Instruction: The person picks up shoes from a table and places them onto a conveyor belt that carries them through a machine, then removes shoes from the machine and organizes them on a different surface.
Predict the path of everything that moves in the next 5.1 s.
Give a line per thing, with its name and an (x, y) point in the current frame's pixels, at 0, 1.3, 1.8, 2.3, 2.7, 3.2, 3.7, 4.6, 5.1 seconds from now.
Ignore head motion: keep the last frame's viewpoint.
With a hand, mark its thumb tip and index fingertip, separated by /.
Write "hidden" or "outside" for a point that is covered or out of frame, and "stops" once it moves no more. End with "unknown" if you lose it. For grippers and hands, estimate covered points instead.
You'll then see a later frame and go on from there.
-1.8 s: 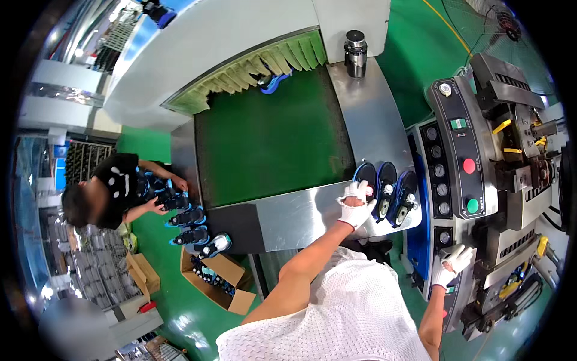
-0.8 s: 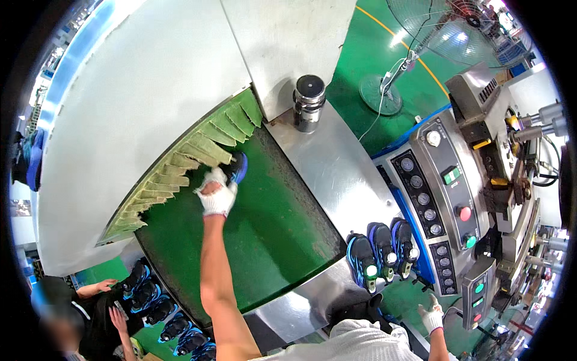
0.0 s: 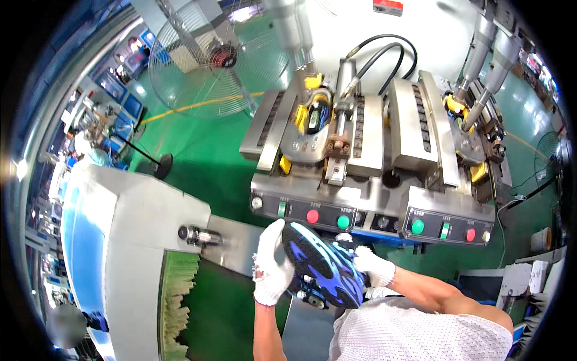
small black and blue sneaker: (308, 298) (308, 298) (308, 298) (308, 298) (308, 298) (303, 287) (327, 302) (490, 314) (514, 310)
small black and blue sneaker: (325, 266) (303, 119) (327, 116) (330, 104) (307, 121) hidden hidden hidden hidden
small black and blue sneaker: (317, 116) (265, 232) (289, 316) (291, 314) (294, 312) (287, 331) (303, 307) (452, 314) (511, 321)
left hand: (294, 250)/(281, 225) (267, 249)/(249, 242) (298, 328)/(282, 330) (308, 313)/(296, 322) (315, 309)/(304, 312) (299, 335)/(299, 338) (304, 319)/(288, 314) (433, 326)/(419, 305) (492, 331)/(504, 316)
right hand: (349, 266)/(332, 251) (312, 112)/(313, 108) (318, 113)/(324, 109) (319, 98)/(319, 97) (349, 213)/(334, 191) (314, 295)/(307, 277) (332, 308)/(341, 286) (490, 322)/(496, 316) (526, 303)/(527, 304)

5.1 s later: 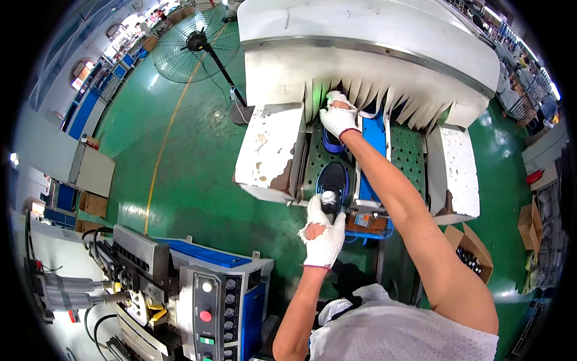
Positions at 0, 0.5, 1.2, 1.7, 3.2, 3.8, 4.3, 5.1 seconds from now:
small black and blue sneaker: (334, 134) (316, 116) hidden hidden hidden hidden hidden hidden
small black and blue sneaker: hidden hidden outside outside (401, 168) (406, 139) stops
small black and blue sneaker: hidden hidden outside outside (425, 116) stops
small black and blue sneaker: (332, 188) (324, 149) hidden hidden (363, 126) stops
small sneaker with white toe: (423, 359) (423, 359) (423, 359) (423, 359) (423, 359) (423, 359) (424, 356) outside
left hand: (344, 215)/(325, 196) (344, 176)/(318, 156) outside outside (413, 153)/(407, 139) (429, 162)/(425, 138) (423, 316)/(439, 307) (447, 359)/outside
right hand: (328, 107)/(332, 98) (362, 148)/(364, 122) (276, 360)/(263, 353) outside/(267, 349) (417, 253)/(429, 242) (388, 352)/(387, 357) (412, 354)/(416, 360) outside

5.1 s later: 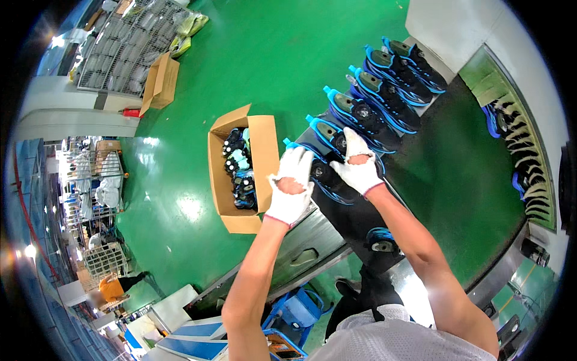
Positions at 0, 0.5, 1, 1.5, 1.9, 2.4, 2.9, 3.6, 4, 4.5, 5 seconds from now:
large black sneaker with blue trim: (323, 177) (331, 183) (306, 296) outside outside outside outside outside outside outside outside
large black sneaker with blue trim: (343, 144) (344, 144) (369, 135) (297, 264) (267, 351) outside (261, 358) outside outside outside outside
left hand: (310, 181)/(311, 157) (326, 179)/(327, 173) (299, 325)/(285, 318) outside outside outside outside outside outside outside outside
right hand: (336, 161)/(348, 132) (337, 152)/(347, 132) (356, 126)/(371, 103) (304, 277)/(311, 235) (279, 357)/(257, 339) outside/(252, 352) outside/(254, 348) outside outside outside outside

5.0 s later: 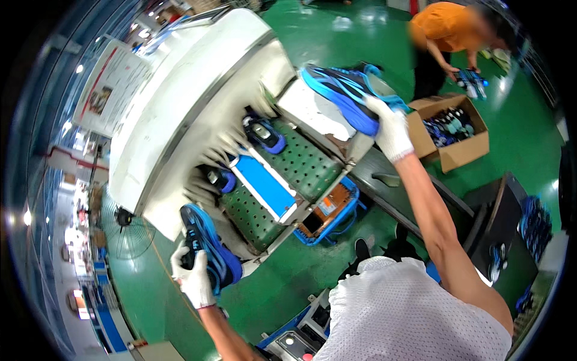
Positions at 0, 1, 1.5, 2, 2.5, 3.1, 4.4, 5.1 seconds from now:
large black sneaker with blue trim: (347, 95) (293, 165) (279, 153) stops
large black sneaker with blue trim: (209, 248) (238, 221) hidden hidden hidden hidden hidden hidden
large black sneaker with blue trim: hidden (525, 206) (525, 206) (525, 206) (525, 206) (523, 206) (513, 220) (511, 244)
left hand: (201, 255)/(188, 250) (220, 212)/(212, 208) (367, 218)/(363, 205) (458, 237)/(463, 224) (456, 240)/(458, 226) (455, 241)/(457, 227) (495, 201)/(499, 186) (521, 248)/(526, 222)
right hand: (364, 103)/(359, 101) (301, 198)/(307, 161) (447, 230)/(455, 223) (514, 225)/(521, 227) (523, 206)/(529, 208) (519, 208)/(525, 216) (513, 228)/(519, 216) (511, 257)/(507, 251)

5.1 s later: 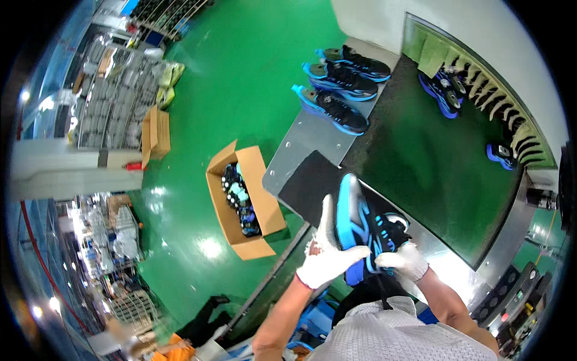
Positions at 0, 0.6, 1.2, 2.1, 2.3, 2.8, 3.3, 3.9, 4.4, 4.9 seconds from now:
large black sneaker with blue trim: (362, 227) (430, 246) (387, 230) outside outside outside stops
large black sneaker with blue trim: (334, 110) (332, 118) (290, 244) outside outside outside outside outside stops
left hand: (365, 248)/(329, 196) (319, 111)/(326, 103) (297, 274)/(269, 263) outside outside outside outside (321, 349)/(315, 343) (334, 309)/(328, 302) (318, 300)/(311, 296)
right hand: (375, 262)/(373, 234) (446, 259)/(435, 251) (412, 258)/(404, 241) outside outside outside outside (360, 280)/(353, 264) (347, 251)/(341, 234) (388, 171)/(390, 150)

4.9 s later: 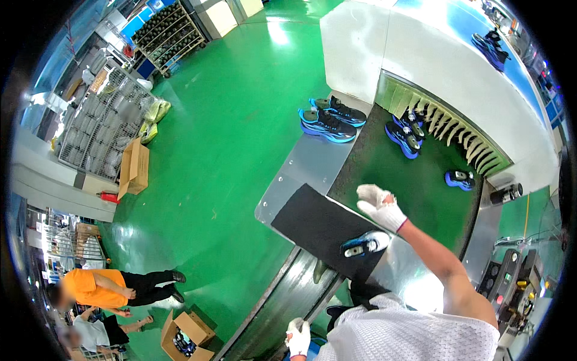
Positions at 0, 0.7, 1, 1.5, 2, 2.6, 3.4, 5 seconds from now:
large black sneaker with blue trim: (328, 126) (328, 124) (325, 128) (332, 136) (342, 202) outside outside outside
large black sneaker with blue trim: (341, 111) (332, 101) (328, 104) (333, 115) (344, 175) outside outside outside
left hand: (306, 323)/(299, 321) (323, 324)/(313, 326) (327, 319)/(318, 319) (328, 321)/(319, 320) (295, 287)/(281, 282) (314, 350)/(320, 330) outside outside
right hand: (360, 205)/(360, 190) (334, 124)/(340, 114) (332, 128)/(341, 118) (338, 133)/(341, 120) (369, 197)/(372, 166) (362, 354)/(325, 356) outside outside

